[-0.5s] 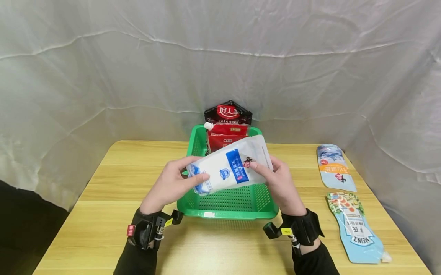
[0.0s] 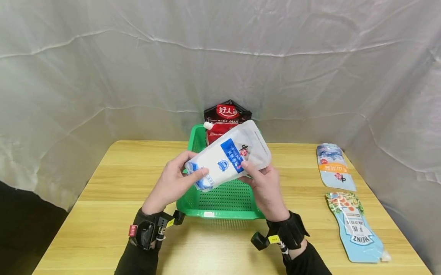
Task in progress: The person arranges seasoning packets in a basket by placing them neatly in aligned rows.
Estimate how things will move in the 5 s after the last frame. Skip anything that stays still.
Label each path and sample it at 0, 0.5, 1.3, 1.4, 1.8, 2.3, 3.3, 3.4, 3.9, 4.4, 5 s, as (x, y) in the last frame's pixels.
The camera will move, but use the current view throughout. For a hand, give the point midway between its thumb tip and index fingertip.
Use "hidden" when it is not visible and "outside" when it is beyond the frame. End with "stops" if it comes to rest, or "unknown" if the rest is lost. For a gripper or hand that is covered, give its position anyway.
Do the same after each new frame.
white and blue sea salt pouch: (228, 157) (231, 157) (231, 163) (230, 166) (223, 176) (220, 182) (230, 176) (229, 173) (226, 167) stops
left hand: (208, 166) (211, 167) (215, 168) (215, 169) (215, 169) (216, 176) (189, 162) (186, 162) (189, 170) stops
right hand: (244, 157) (236, 162) (237, 167) (235, 168) (228, 174) (233, 174) (239, 163) (238, 160) (232, 154) (231, 156) (262, 138)

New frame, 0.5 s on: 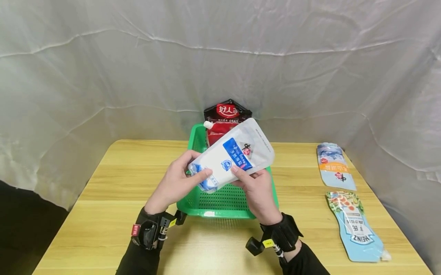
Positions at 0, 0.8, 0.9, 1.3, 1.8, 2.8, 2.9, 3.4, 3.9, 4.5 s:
white and blue sea salt pouch: (231, 157) (231, 163) (230, 165) (223, 176) (221, 182) (230, 176) (229, 172) (226, 166) stops
left hand: (211, 166) (215, 168) (215, 168) (215, 168) (216, 175) (189, 161) (186, 162) (189, 169) stops
right hand: (236, 161) (237, 167) (235, 168) (229, 174) (233, 174) (239, 162) (238, 160) (232, 153) (231, 155) (262, 137)

